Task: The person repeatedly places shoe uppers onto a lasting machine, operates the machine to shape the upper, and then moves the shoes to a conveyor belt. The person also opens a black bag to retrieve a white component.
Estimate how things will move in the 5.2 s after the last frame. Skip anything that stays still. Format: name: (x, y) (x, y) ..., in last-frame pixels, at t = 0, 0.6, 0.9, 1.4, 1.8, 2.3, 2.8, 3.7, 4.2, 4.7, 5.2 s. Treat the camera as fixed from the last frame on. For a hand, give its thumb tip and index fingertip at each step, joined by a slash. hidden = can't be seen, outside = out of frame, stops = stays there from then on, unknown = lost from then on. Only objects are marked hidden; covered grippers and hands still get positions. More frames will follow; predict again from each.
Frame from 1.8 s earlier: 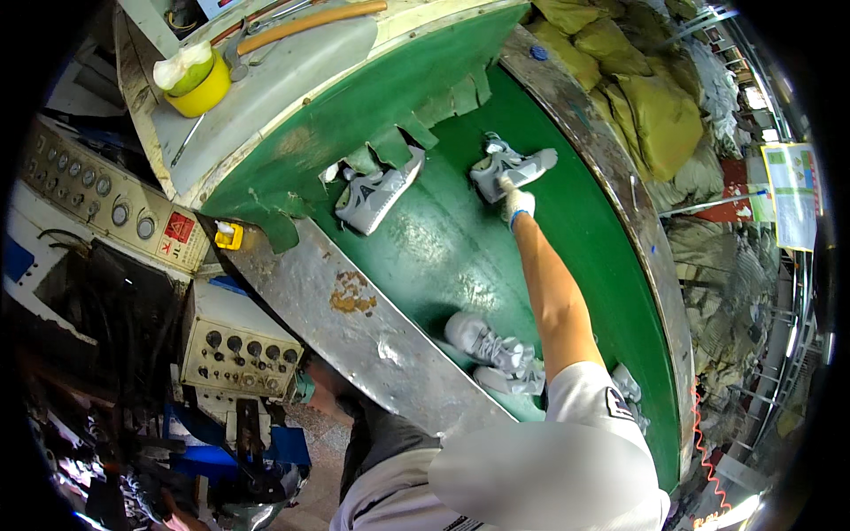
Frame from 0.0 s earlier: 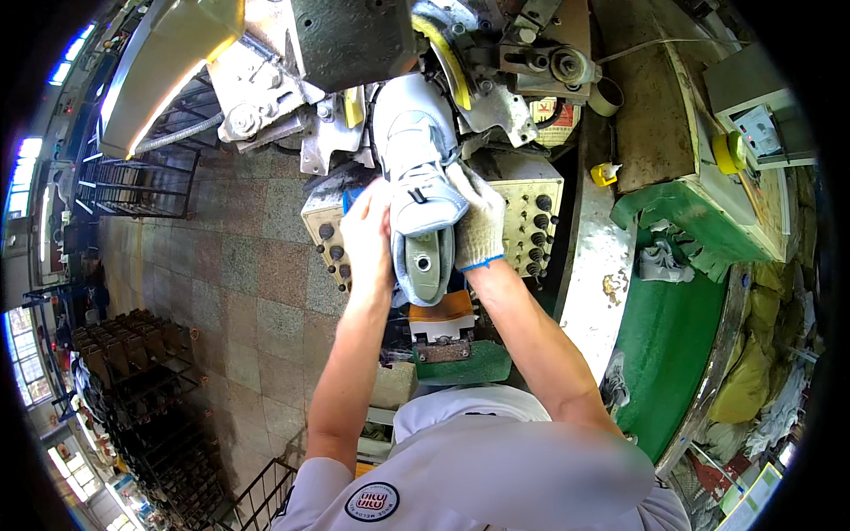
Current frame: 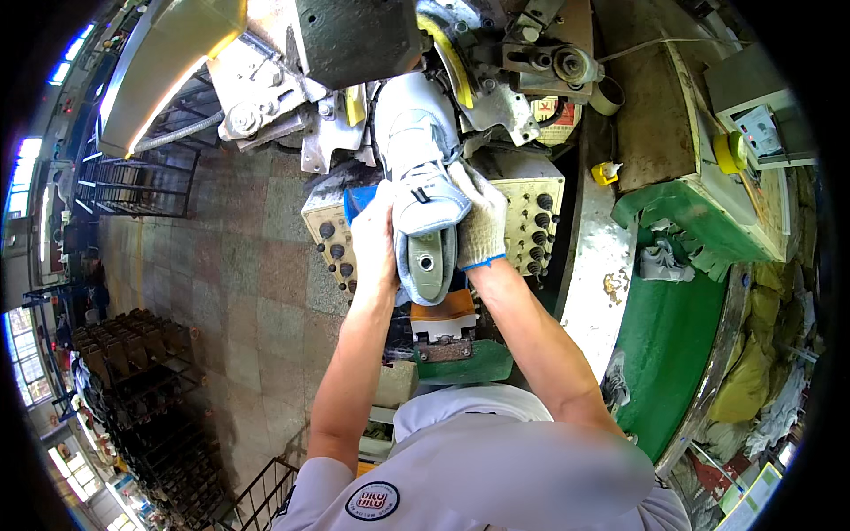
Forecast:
gray sneaker on a last: (421, 186) (421, 186) (423, 186) (420, 206) (420, 206) (420, 206) (420, 206) (420, 206) (420, 206) (420, 206) hidden
gray sneaker on a last: hidden hidden hidden hidden (446, 259) (376, 324) (497, 300) (639, 391) stops
gray sneaker on a last: (663, 263) (663, 263) (663, 263) (663, 263) (663, 263) (663, 263) (663, 263) (652, 283) (552, 281) (432, 203) (418, 189)
left hand: (383, 188)/(392, 179) (386, 187)/(415, 185) (389, 190)/(417, 196) (415, 268)/(402, 250) (435, 290)/(420, 269) (354, 366)/(344, 333) (520, 322)/(509, 290) (319, 296)/(311, 284) (513, 222)/(511, 215) (371, 179)/(359, 159) (380, 190)/(417, 189)
right hand: (454, 168)/(446, 158) (450, 177)/(440, 177) (439, 187)/(439, 182) (532, 210)/(508, 201) (582, 274)/(575, 261) (527, 314)/(518, 273) (582, 314)/(567, 278) (653, 286)/(650, 280) (580, 279)/(560, 252) (473, 190)/(456, 168) (450, 183)/(443, 166)

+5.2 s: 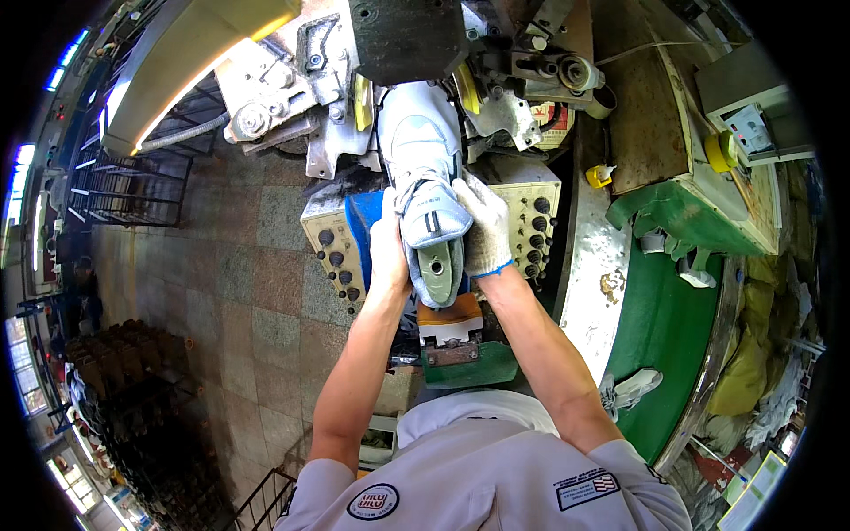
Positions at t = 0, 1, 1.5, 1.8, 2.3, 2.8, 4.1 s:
gray sneaker on a last: hidden hidden (405, 306) (385, 408) (638, 366) (638, 381) hidden
gray sneaker on a last: (425, 194) (428, 211) (428, 211) (428, 211) (428, 211) (428, 211) hidden
gray sneaker on a last: (652, 242) (652, 242) (652, 242) (652, 242) (652, 242) (652, 242) (489, 270)
left hand: (386, 195)/(421, 194) (411, 248)/(406, 241) (417, 300)/(391, 283) (371, 374)/(370, 323) (635, 297)/(624, 301) (582, 255)/(577, 229) (473, 231)/(465, 223)
right hand: (456, 188)/(448, 171) (511, 207)/(501, 199) (578, 278)/(571, 263) (515, 374)/(478, 280) (646, 341)/(625, 298) (642, 340)/(641, 347) (530, 272)/(522, 255)

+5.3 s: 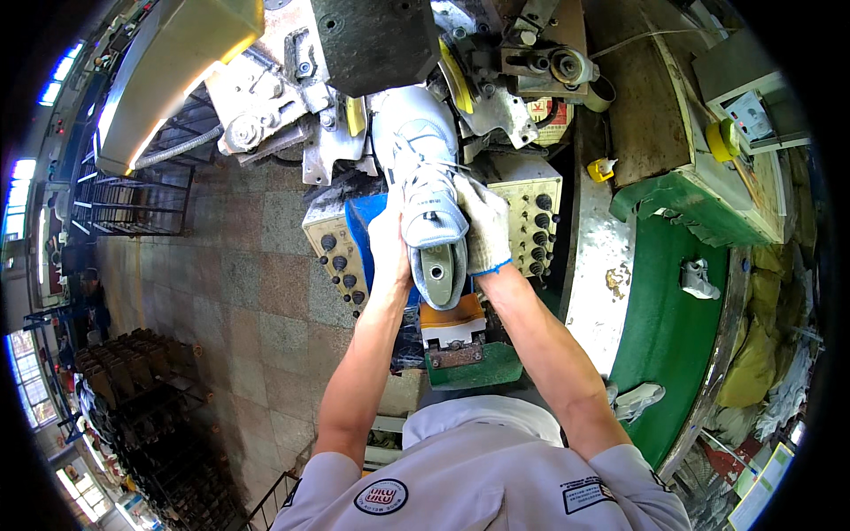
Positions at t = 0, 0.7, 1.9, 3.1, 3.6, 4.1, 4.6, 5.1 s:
gray sneaker on a last: hidden hidden (572, 357) (666, 375) stops
gray sneaker on a last: (699, 279) (699, 279) (699, 279) (699, 279) (691, 292) (566, 276) (441, 204) (424, 198)
left hand: (405, 202)/(415, 190) (401, 226)/(406, 224) (443, 328)/(448, 324) (598, 321)/(591, 314) (574, 307)/(570, 304) (514, 228)/(505, 230) (380, 193)/(358, 171) (395, 201)/(419, 202)
right hand: (451, 190)/(449, 173) (505, 195)/(486, 194) (601, 315)/(567, 290) (676, 300)/(667, 315) (688, 311)/(681, 292) (587, 254)/(559, 235) (471, 171)/(452, 165) (459, 170)/(443, 167)

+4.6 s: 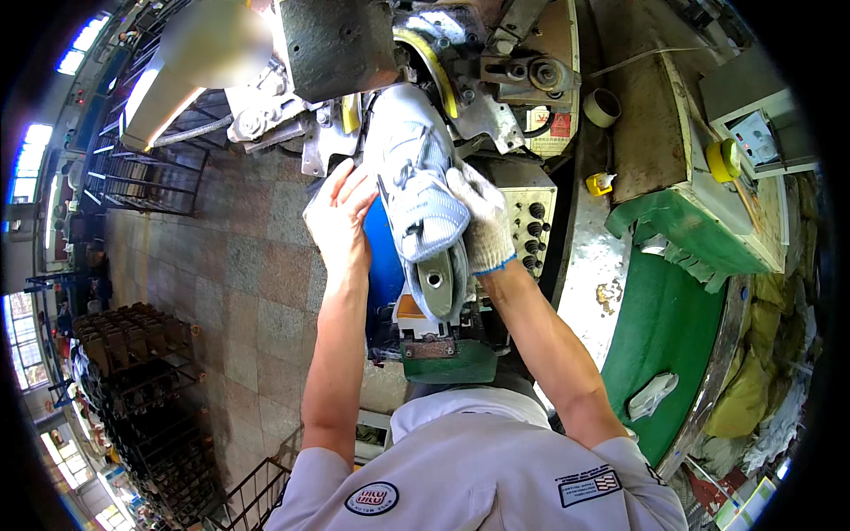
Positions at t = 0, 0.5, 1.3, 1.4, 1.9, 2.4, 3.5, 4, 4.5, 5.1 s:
gray sneaker on a last: hidden hidden hidden hidden hidden (347, 323) (623, 389) (617, 399) (610, 409) (610, 409)
gray sneaker on a last: (420, 199) (408, 193) (408, 198) (408, 199) (415, 232) (415, 232) (395, 216) (346, 241) hidden hidden
gray sneaker with loose laces: (656, 250) (656, 250) (656, 250) (656, 250) (656, 250) (656, 250) (656, 250) (657, 261) (609, 311) (440, 223)
left hand: (371, 186)/(354, 165) (386, 196)/(410, 199) (397, 203)/(414, 205) (395, 202)/(413, 203) (423, 315)/(417, 301) (359, 353)/(340, 328) (414, 224)/(359, 198) (310, 300)/(298, 274) (501, 243)/(492, 224) (394, 200)/(379, 183)
right hand: (455, 172)/(441, 166) (446, 171)/(435, 167) (443, 187)/(443, 189) (447, 184)/(443, 186) (545, 269)/(533, 255) (514, 311)/(510, 277) (648, 342)/(649, 351) (650, 251)/(648, 266) (613, 300)/(594, 286) (472, 199)/(462, 182)

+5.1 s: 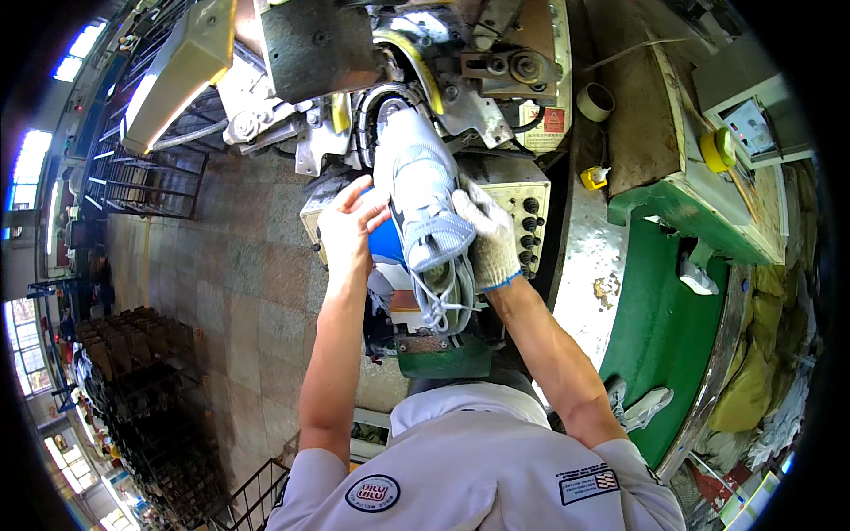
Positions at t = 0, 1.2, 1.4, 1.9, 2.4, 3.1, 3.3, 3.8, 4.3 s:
gray sneaker on a last: hidden hidden hidden hidden (398, 281) (358, 333) (365, 361) (587, 349) (635, 413)
gray sneaker with loose laces: (425, 216) (396, 187) (399, 188) (407, 203) stops
left hand: (383, 198)/(369, 181) (376, 190)/(399, 198) (374, 190)/(396, 212) (374, 199)/(394, 203) (411, 298)/(379, 295) (362, 334)/(344, 324) (368, 389)/(356, 358) (601, 344)/(585, 314) (601, 350)/(594, 335)
right hand: (459, 194)/(449, 177) (424, 179)/(422, 179) (427, 181)/(419, 193) (452, 186)/(448, 188) (558, 284)/(548, 270) (514, 293)/(509, 266) (429, 334)/(389, 274) (641, 318)/(629, 311) (570, 404)/(593, 393)

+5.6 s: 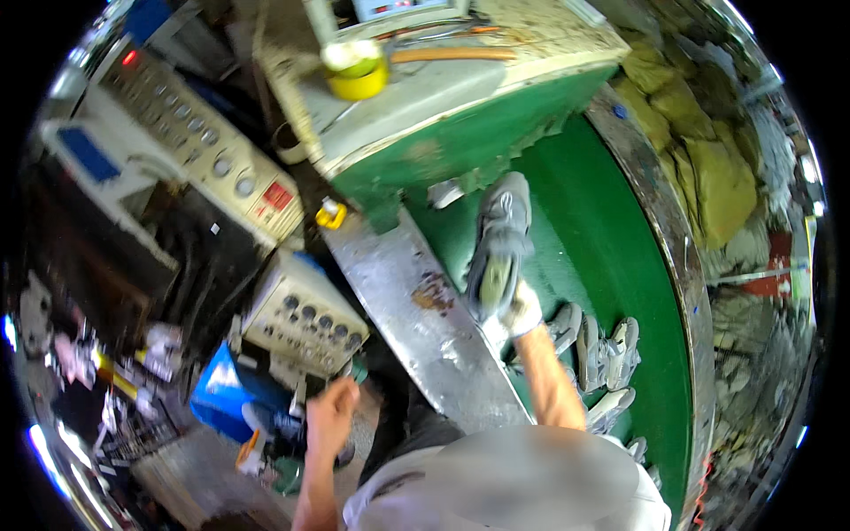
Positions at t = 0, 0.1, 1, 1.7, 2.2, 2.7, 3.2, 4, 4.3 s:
gray sneaker with loose laces: (272, 422) (272, 422) hidden hidden hidden (295, 392) (254, 440) (364, 422) (462, 380)
gray sneaker on a last: (499, 246) (442, 300) (169, 407) (176, 400) (175, 404) (180, 414) stops
left hand: (355, 394)/(351, 383) (324, 371)/(323, 356) (168, 403)/(160, 390) (184, 395)/(195, 385) (182, 397)/(194, 385) (300, 417)/(275, 414) (256, 472)/(232, 471) (300, 425)/(314, 393) (439, 365)/(442, 358)
right hand: (515, 280)/(496, 267) (432, 321)/(440, 306) (176, 377)/(181, 361) (186, 369)/(192, 364) (185, 370)/(193, 366) (293, 373)/(300, 356) (233, 450)/(246, 411) (345, 412)/(314, 377) (481, 343)/(464, 338)

